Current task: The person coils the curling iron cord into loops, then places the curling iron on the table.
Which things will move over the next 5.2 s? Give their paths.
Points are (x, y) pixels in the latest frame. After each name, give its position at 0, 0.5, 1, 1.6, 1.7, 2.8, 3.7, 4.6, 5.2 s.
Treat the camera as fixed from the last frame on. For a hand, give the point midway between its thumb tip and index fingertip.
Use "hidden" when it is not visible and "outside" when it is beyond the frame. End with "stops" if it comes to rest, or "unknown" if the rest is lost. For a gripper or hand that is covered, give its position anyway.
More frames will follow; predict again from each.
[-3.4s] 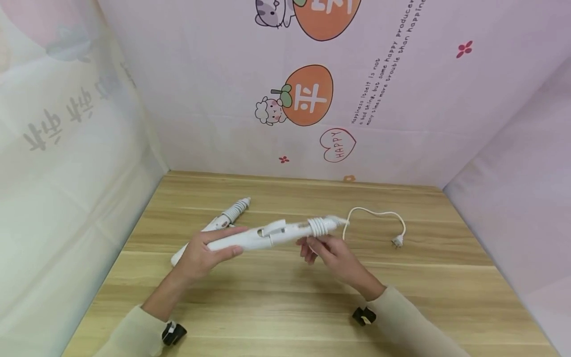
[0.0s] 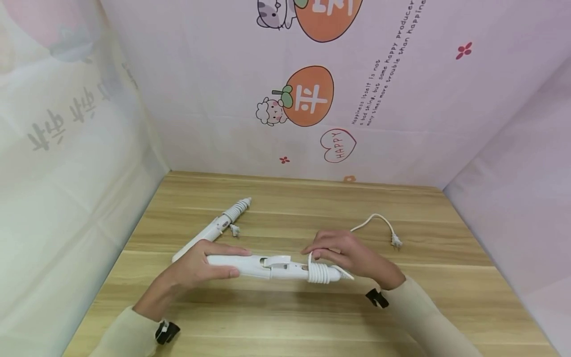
white curling iron: (269, 268) (272, 249) (268, 224) (265, 241) (266, 248) (273, 248) (263, 236) (270, 269) (276, 250)
white power cord with plug: (319, 268) (323, 245) (311, 219) (309, 236) (309, 244) hidden (305, 230) (317, 271) (322, 247)
left hand: (253, 263) (255, 250) (255, 235) (253, 247) (253, 254) (256, 250) (252, 242) (256, 264) (258, 250)
right hand: (316, 255) (313, 244) (311, 243) (319, 245) (319, 246) unknown

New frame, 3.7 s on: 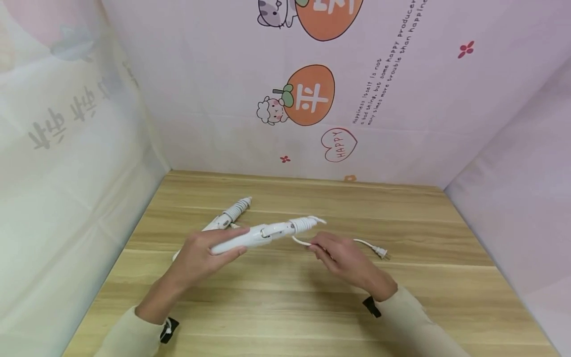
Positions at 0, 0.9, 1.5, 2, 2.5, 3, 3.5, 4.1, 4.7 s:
white curling iron: (264, 235) (271, 268) (276, 249) (275, 233) (266, 228) (269, 264) (270, 270) (270, 235) (264, 230)
white power cord with plug: (305, 229) (317, 271) (323, 246) (319, 223) (303, 219) (310, 266) (314, 275) (314, 226) (302, 217)
left hand: (253, 242) (256, 263) (259, 250) (259, 239) (255, 238) (256, 265) (252, 265) (252, 241) (251, 241)

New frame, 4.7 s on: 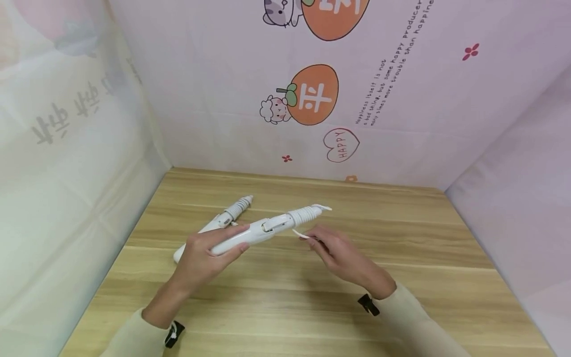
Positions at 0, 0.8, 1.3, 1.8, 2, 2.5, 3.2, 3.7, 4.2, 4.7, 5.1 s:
white curling iron: (267, 229) (273, 270) (275, 269) (277, 247) (274, 237) (269, 236) (278, 267) (281, 272) (286, 259) (292, 243) (294, 232)
white power cord with plug: (304, 217) (314, 275) (319, 275) (322, 242) (318, 228) (307, 225) (319, 271) (322, 276) (319, 256) (325, 244) (328, 238)
left hand: (254, 240) (258, 266) (254, 263) (257, 248) (256, 242) (256, 245) (264, 266) (267, 273) (275, 258) (284, 241) (291, 228)
right hand: (313, 243) (310, 263) (307, 257) (311, 251) (306, 248) (311, 255) (311, 264) (309, 263) (309, 255) (321, 245) (326, 239)

